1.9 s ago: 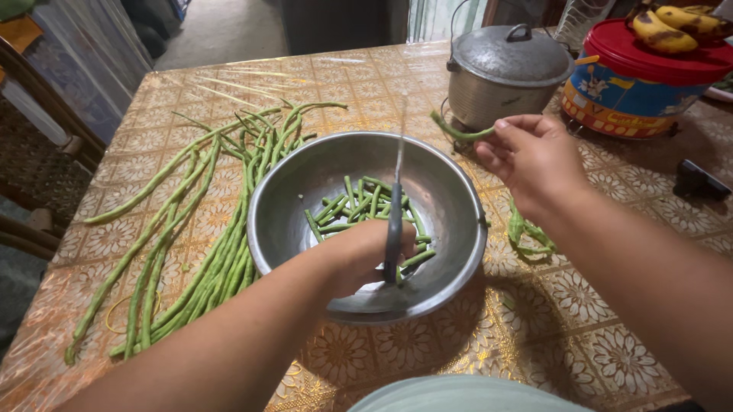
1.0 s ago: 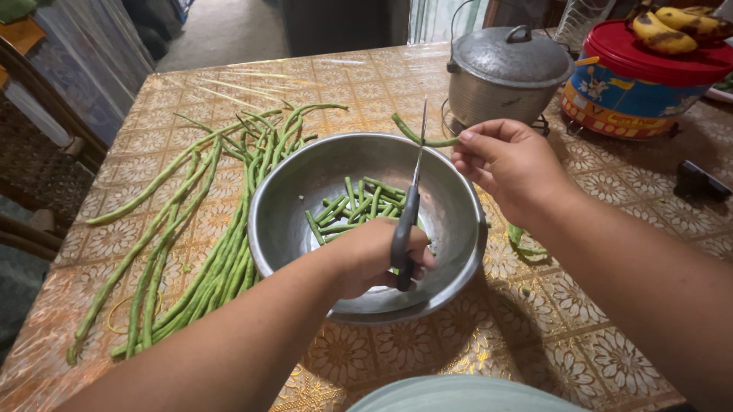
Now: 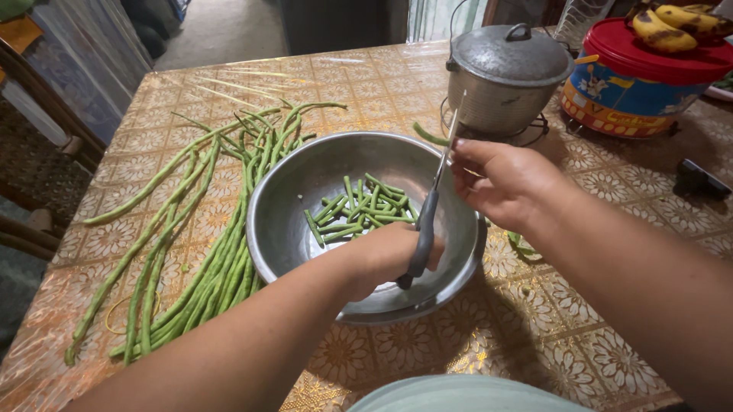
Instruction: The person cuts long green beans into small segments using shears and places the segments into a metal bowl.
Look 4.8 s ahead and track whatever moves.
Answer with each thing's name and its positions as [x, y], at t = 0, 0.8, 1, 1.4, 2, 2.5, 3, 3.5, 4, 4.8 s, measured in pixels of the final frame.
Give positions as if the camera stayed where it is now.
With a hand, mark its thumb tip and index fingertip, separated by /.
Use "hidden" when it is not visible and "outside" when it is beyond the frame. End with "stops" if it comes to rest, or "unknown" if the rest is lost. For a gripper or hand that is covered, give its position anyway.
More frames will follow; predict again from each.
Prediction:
black-handled scissors: [433, 197] [432, 198] [432, 198] [384, 191] [277, 148] [203, 175] [249, 162] [199, 101] [307, 86] [360, 149]
short green bean: [435, 138] [429, 139] [429, 164] hidden hidden hidden hidden hidden hidden hidden
long green bean: hidden hidden hidden hidden hidden hidden hidden [244, 177] [299, 198] [478, 122]
left hand: [439, 256]/[433, 269] [444, 256]/[447, 268] [443, 256]/[443, 273] [409, 227]/[415, 236] [315, 184]/[318, 186] [237, 203]/[239, 211] [257, 191]/[239, 203] [235, 117]/[229, 125] [338, 113]/[325, 119] [380, 182]/[375, 191]
right hand: [460, 144]/[456, 144] [446, 141]/[444, 146] [450, 142]/[448, 146] [477, 160]/[480, 163] [510, 221]/[516, 223] [448, 183]/[471, 146] [419, 194]/[436, 161] [335, 202]/[335, 193] [291, 268]/[263, 261] [483, 132]/[476, 116]

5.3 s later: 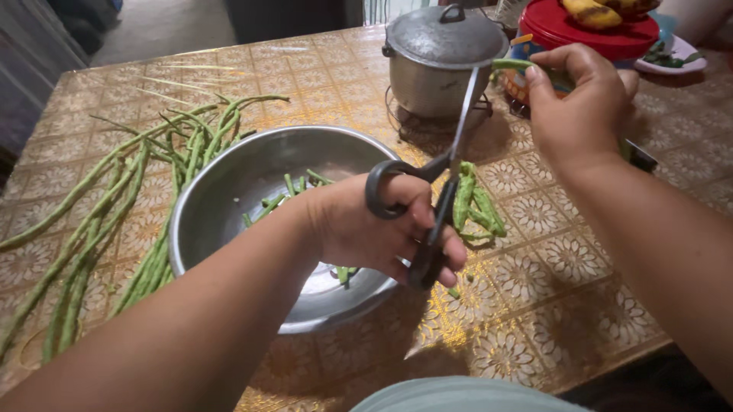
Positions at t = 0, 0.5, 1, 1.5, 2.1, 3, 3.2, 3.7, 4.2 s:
black-handled scissors: [454, 166] [484, 135] [485, 143] [410, 114] [277, 126] [345, 197] [342, 191] [317, 195] [316, 201]
long green bean: [544, 72] [525, 97] [525, 105] [499, 125] [401, 209] [391, 137] [368, 148] [381, 171] [386, 168]
left hand: [425, 211]/[453, 247] [476, 162]/[500, 192] [489, 168]/[490, 192] [452, 124]/[456, 146] [326, 136]/[329, 140] [363, 249]/[358, 256] [365, 244]/[363, 252] [344, 232]/[340, 244] [345, 245]/[343, 253]
right hand: [528, 74]/[533, 66] [511, 96]/[515, 90] [510, 107]/[515, 99] [480, 125]/[488, 113] [380, 186]/[375, 175] [392, 132]/[384, 130] [378, 154]/[371, 148] [391, 186]/[392, 185] [397, 176]/[397, 174]

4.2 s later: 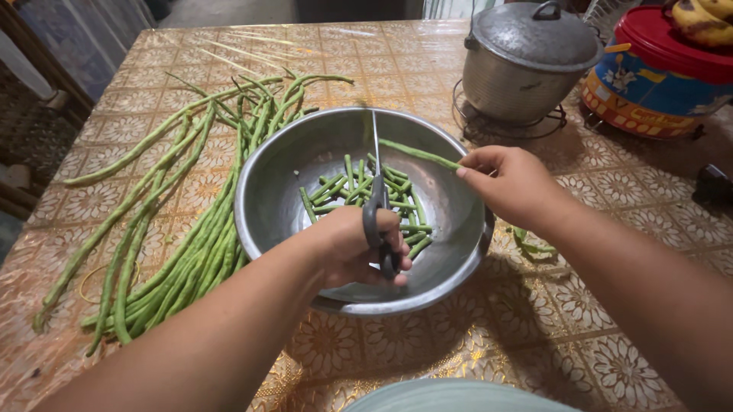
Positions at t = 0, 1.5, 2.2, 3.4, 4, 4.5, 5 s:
black-handled scissors: [378, 185] [375, 176] [408, 183] [388, 180] [412, 183] [385, 176] [384, 177]
long green bean: [449, 164] [449, 153] [449, 138] [448, 148] [441, 142] [429, 139] [444, 140]
left hand: [399, 235]/[396, 243] [395, 228]/[394, 233] [416, 238]/[417, 243] [409, 231]/[404, 239] [422, 243]/[419, 248] [400, 227]/[396, 230] [404, 232]/[402, 236]
right hand: [460, 173]/[458, 172] [469, 159]/[468, 160] [468, 143]/[463, 145] [468, 164]/[468, 162] [458, 155]/[457, 154] [453, 167]/[462, 156] [462, 168]/[472, 155]

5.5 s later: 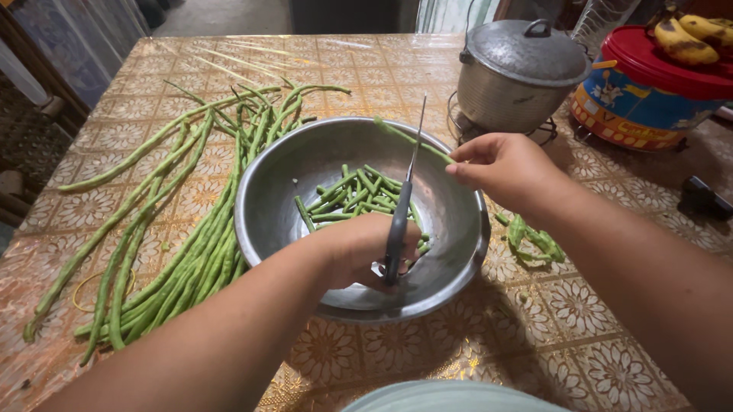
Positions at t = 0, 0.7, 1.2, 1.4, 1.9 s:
black-handled scissors: [407, 189] [391, 184] [388, 185] [395, 188] [432, 191]
long green bean: [431, 148] [410, 138] [431, 145] [439, 135] [425, 137]
left hand: [417, 248]/[412, 253] [411, 239]/[407, 241] [414, 235]/[414, 240] [415, 239]/[416, 241] [436, 252]/[440, 261]
right hand: [449, 171]/[449, 164] [448, 164]/[449, 165] [456, 158]/[456, 165] [464, 150]/[464, 157] [455, 146]/[454, 147]

